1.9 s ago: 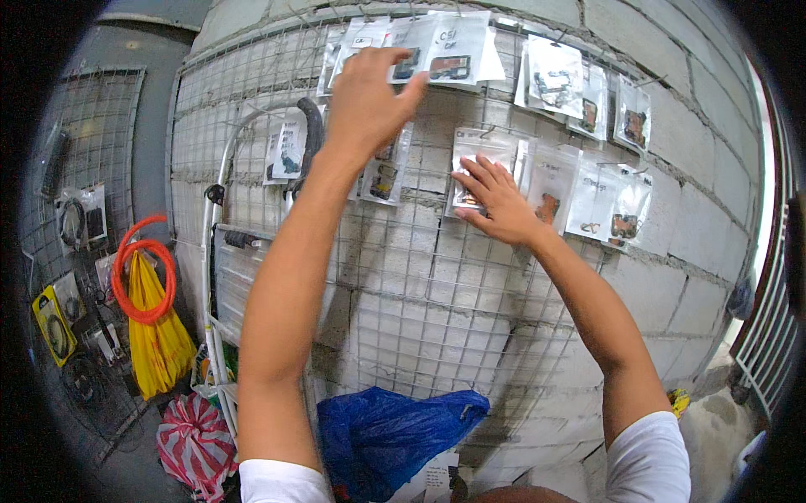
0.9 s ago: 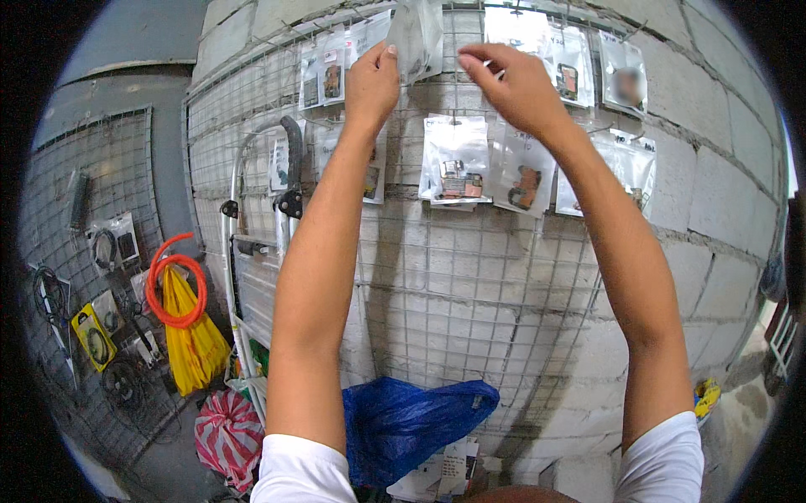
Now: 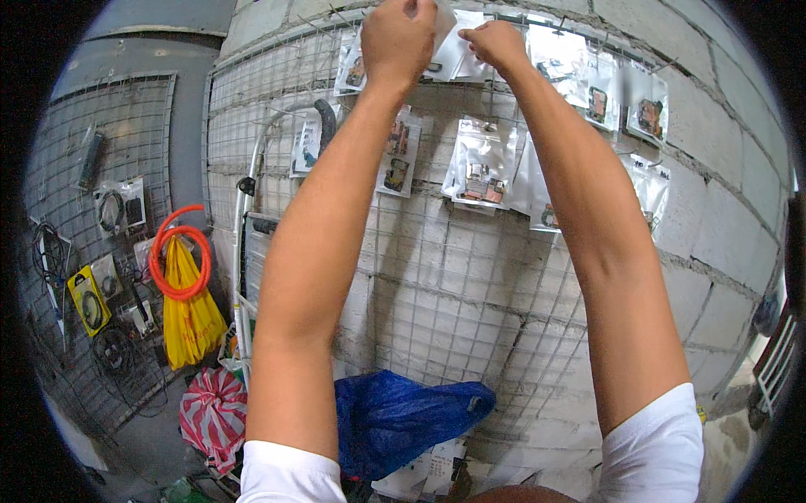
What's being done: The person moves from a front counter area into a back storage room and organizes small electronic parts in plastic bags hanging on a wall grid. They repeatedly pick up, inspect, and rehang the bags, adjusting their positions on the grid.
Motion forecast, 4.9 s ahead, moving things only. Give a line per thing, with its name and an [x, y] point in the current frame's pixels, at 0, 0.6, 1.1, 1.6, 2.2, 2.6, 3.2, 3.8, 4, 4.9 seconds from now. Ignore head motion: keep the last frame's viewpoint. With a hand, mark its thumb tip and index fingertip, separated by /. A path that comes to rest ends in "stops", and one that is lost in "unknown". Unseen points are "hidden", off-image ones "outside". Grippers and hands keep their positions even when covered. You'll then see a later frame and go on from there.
white zip bag labeled REALME 8 with black part: [461, 50] [441, 41] [544, 60] [643, 169] [648, 236] [642, 246] [643, 252] [625, 267] [615, 266] [581, 271]
white zip bag labeled C51 with phone part: [441, 23] [333, 12] outside [461, 18] [445, 32] [437, 32] [433, 32] [544, 117] stops
left hand: outside/[420, 1] outside [424, 21]/[425, 2] [451, 48]/[458, 29] [454, 61]/[466, 45] [454, 56]/[463, 43] [481, 52]/[471, 31] [597, 298]/[587, 293] [585, 296]/[577, 292] [535, 314]/[525, 316]
right hand: [459, 36]/[477, 41] [463, 11]/[467, 18] [588, 37]/[584, 47] [678, 147]/[678, 156] [688, 229]/[681, 232] [685, 229]/[685, 238] [685, 232]/[686, 241] [673, 247]/[670, 254] [642, 288]/[621, 293] [599, 316]/[577, 314]

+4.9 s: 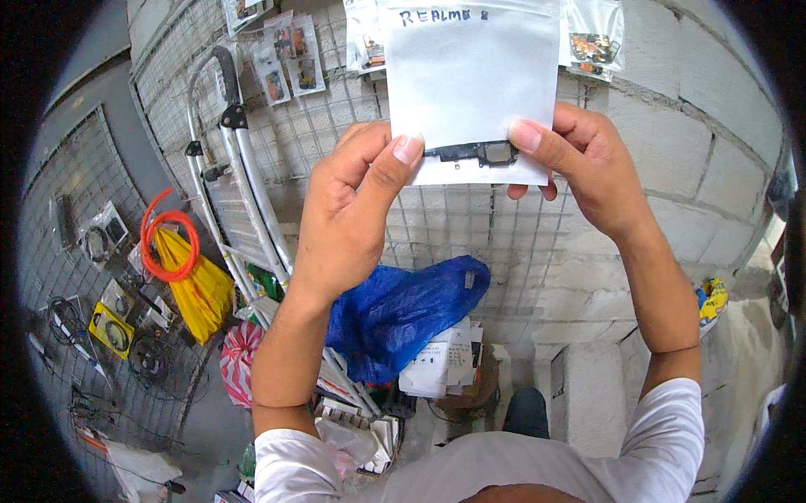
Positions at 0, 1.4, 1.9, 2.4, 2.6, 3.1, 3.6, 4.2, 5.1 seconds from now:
white zip bag labeled REALME 8 with black part: [472, 83] [444, 92] [425, 98] [408, 98] [405, 99] [412, 101] [443, 87] [457, 87] [461, 103]
left hand: [416, 148]/[421, 157] [402, 171]/[404, 168] [415, 176]/[414, 153] [400, 179]/[399, 154] [397, 181]/[395, 155] [403, 185]/[398, 159] [409, 179]/[400, 174] [417, 169]/[413, 166] [441, 172]/[438, 153]
right hand: [516, 133]/[499, 142] [485, 147]/[476, 162] [474, 149]/[463, 159] [452, 156]/[448, 166] [438, 171]/[440, 178] [445, 172]/[443, 177] [467, 160]/[466, 169] [490, 144]/[480, 174] [500, 152]/[482, 189]

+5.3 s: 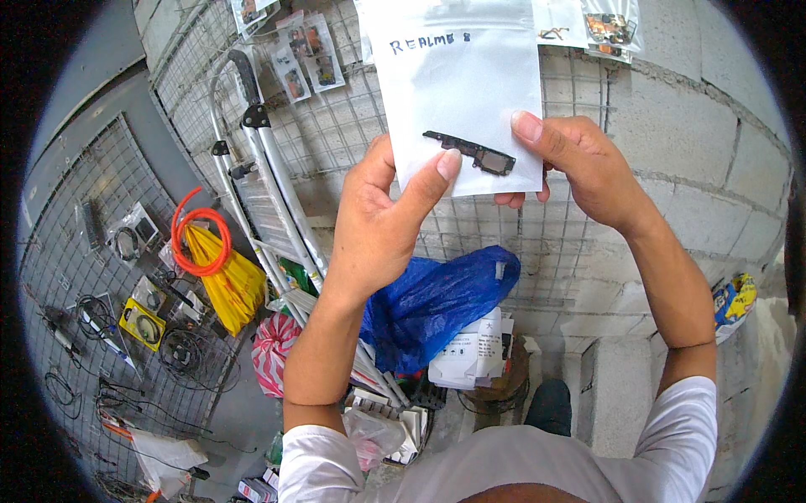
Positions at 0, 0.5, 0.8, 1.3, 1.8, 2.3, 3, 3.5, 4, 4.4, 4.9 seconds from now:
white zip bag labeled REALME 8 with black part: [462, 91] [461, 88] [462, 84] [473, 84] [367, 55] outside outside outside stops
left hand: [450, 160]/[447, 142] [433, 152]/[440, 138] [439, 134]/[440, 122] [422, 112]/[408, 84] [328, 82]/[325, 31] outside outside outside [209, 265]/[208, 281] [205, 326]/[175, 347] [281, 359]/[230, 348]
right hand: [522, 122]/[502, 178] [499, 167]/[496, 177] [500, 165]/[498, 171] [504, 99]/[491, 115] [487, 131]/[478, 113] [552, 151]/[544, 128] [610, 160]/[605, 142] [567, 172]/[563, 161] [504, 193]/[509, 191] [505, 214]/[511, 211] [507, 220]/[512, 217]

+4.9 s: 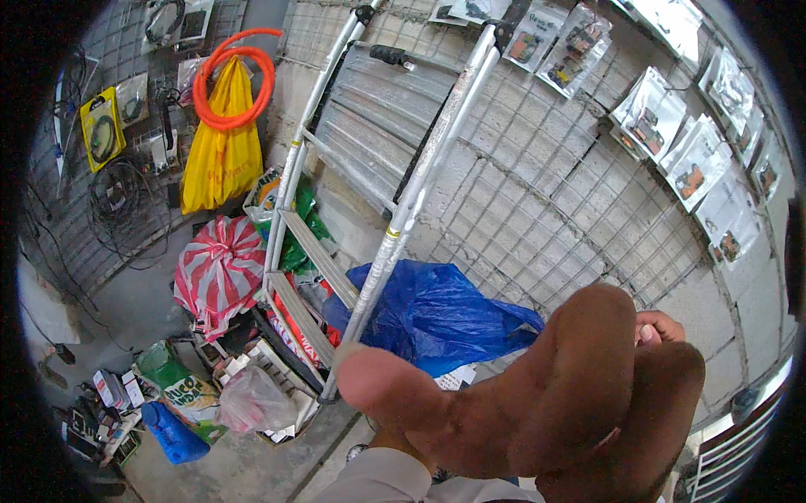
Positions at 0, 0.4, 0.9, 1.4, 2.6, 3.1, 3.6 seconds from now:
small clear bag with dark and orange parts: [576, 52] [576, 52] [576, 52] [576, 52] [543, 36] [551, 43] hidden
left hand: [451, 373]/[542, 368] [409, 345]/[602, 421] [583, 381]/[579, 402] [594, 151]/[586, 151] [517, 41]/[528, 44] [534, 79]/[529, 78] [582, 394]/[575, 392]
right hand: [643, 327]/[631, 322] [643, 328]/[630, 324] [652, 370]/[640, 369] [682, 401]/[670, 403] [697, 343]/[686, 351] [684, 390]/[672, 397] [677, 446]/[660, 453]

